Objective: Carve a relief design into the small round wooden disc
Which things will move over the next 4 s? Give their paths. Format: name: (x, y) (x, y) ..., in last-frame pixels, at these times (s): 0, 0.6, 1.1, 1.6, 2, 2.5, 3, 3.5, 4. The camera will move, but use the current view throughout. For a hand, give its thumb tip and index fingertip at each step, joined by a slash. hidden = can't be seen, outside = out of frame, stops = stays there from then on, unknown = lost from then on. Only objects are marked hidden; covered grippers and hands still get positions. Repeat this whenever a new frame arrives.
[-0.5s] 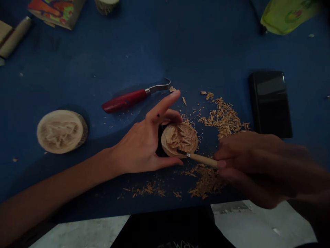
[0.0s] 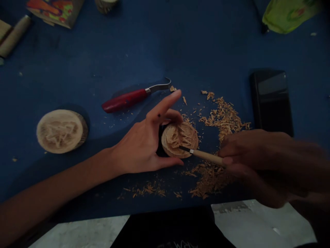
wooden-handled carving gouge: (218, 161) (214, 159) (216, 158) (213, 157) (215, 157) (213, 157) (213, 156) (209, 157) (243, 147)
right hand: (216, 157)/(228, 173) (213, 153)/(227, 171) (212, 153)/(225, 169) (210, 150)/(227, 167) (213, 154)/(230, 173) (197, 170)/(223, 171) (211, 148)/(227, 167) (207, 152)/(231, 172) (227, 128)/(260, 151)

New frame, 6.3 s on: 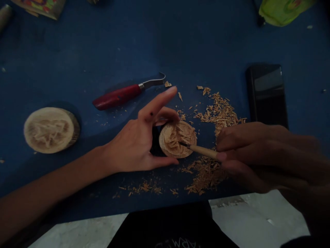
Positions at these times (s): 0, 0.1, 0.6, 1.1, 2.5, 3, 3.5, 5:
wooden-handled carving gouge: (217, 156) (217, 157) (231, 150) (222, 161) (219, 169) (211, 177) (205, 161) hidden
left hand: (178, 162)/(179, 90) (180, 164)/(177, 90) (178, 170)/(180, 94) (175, 160)/(188, 100) (178, 166)/(192, 103) (181, 164)/(199, 101) (175, 160)/(184, 103) (176, 160)/(190, 103)
right hand: (223, 164)/(225, 168) (223, 167)/(226, 170) (198, 153)/(219, 147) (218, 161)/(230, 164) (210, 173)/(237, 189) (199, 178)/(228, 196) (200, 158)/(243, 188) unknown

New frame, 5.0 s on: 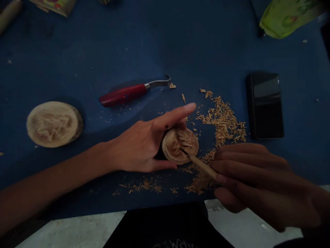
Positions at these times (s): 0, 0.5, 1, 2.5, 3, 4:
wooden-handled carving gouge: hidden (221, 162) hidden (213, 166) (228, 162) (234, 158)
left hand: (176, 160)/(194, 104) (175, 164)/(187, 103) (177, 163)/(198, 106) (175, 159)/(189, 103) (174, 162)/(190, 105) (173, 160)/(197, 105)

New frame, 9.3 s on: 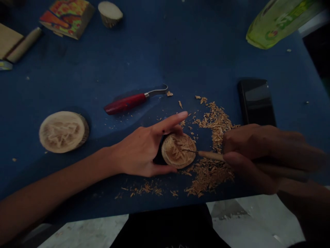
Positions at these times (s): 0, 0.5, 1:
wooden-handled carving gouge: (237, 162) (231, 157) (242, 148)
right hand: (208, 162)/(245, 173) (197, 155)/(230, 160) (211, 138)/(244, 150)

